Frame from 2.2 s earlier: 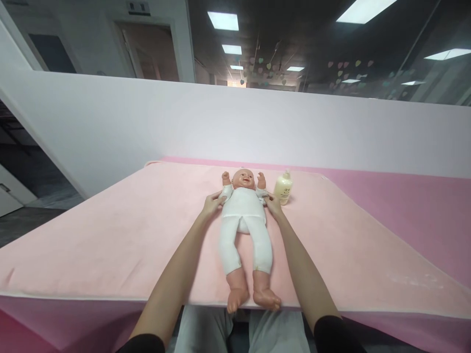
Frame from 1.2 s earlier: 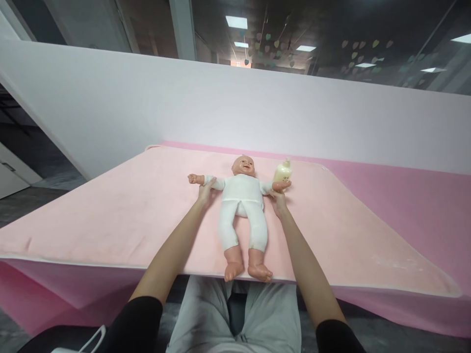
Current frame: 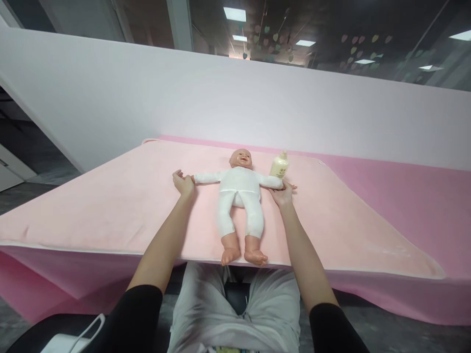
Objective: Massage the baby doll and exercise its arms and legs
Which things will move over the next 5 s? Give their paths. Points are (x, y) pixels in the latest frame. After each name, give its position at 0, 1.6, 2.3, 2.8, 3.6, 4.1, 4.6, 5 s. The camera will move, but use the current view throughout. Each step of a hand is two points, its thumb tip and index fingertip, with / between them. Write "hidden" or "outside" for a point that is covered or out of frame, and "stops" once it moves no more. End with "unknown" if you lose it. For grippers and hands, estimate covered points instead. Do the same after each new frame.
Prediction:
left hand: (187, 178)/(181, 170) (227, 235)/(237, 219) (244, 199)/(248, 198) (238, 190)/(236, 179) (249, 216)/(249, 216) (247, 219)/(247, 217) (228, 183)/(213, 168) (230, 177)/(223, 173)
right hand: (282, 180)/(281, 178) (273, 180)/(282, 178) (258, 185)/(257, 179) (262, 180)/(267, 174) (280, 180)/(285, 180) (281, 181)/(288, 180) (263, 178)/(268, 172) (257, 184)/(253, 175)

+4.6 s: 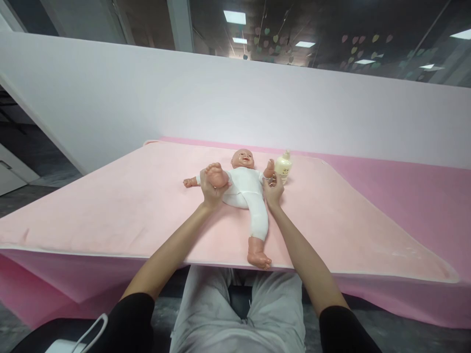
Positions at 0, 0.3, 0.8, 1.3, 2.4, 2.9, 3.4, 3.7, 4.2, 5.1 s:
left hand: (231, 184)/(215, 168) (233, 177)/(225, 173) (225, 186)/(215, 175) unknown
right hand: (266, 179)/(271, 172) (260, 184)/(255, 175) (282, 177)/(288, 174) (279, 177)/(284, 174) (278, 180)/(283, 178) (271, 179)/(275, 174) (278, 179)/(283, 177) (260, 183)/(262, 174) (283, 180)/(286, 178) (282, 181)/(284, 181)

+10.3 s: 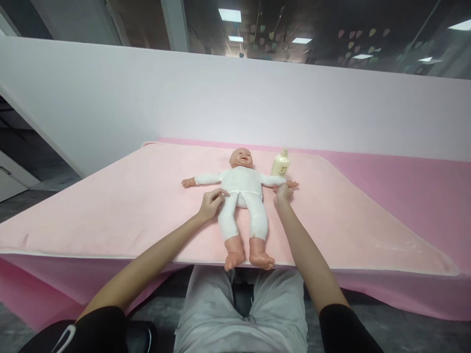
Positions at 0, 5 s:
left hand: (224, 197)/(229, 197) (221, 177)/(218, 170)
right hand: (281, 180)/(285, 176) (265, 181)/(278, 169)

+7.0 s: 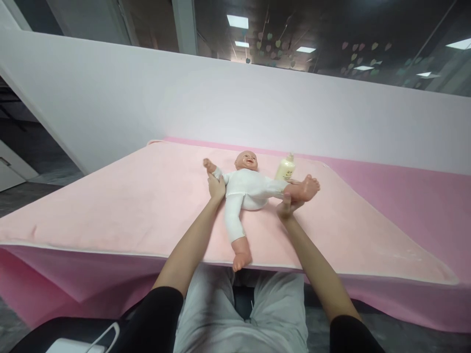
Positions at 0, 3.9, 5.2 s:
left hand: (221, 177)/(210, 168) (228, 181)/(231, 171) unknown
right hand: (280, 192)/(289, 175) (265, 180)/(270, 184) (282, 225)/(292, 212)

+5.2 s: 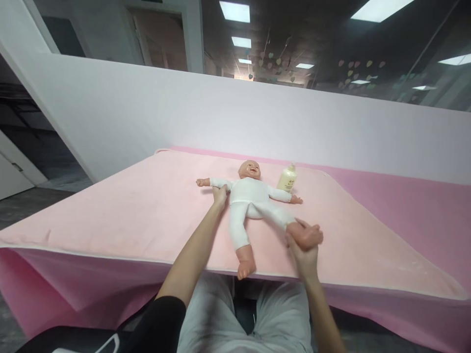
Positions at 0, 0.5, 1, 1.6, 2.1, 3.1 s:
right hand: (285, 234)/(295, 221) (307, 279)/(307, 269) (297, 236)/(285, 234) (282, 197)/(272, 196) (294, 193)/(291, 191) (294, 195)/(293, 196)

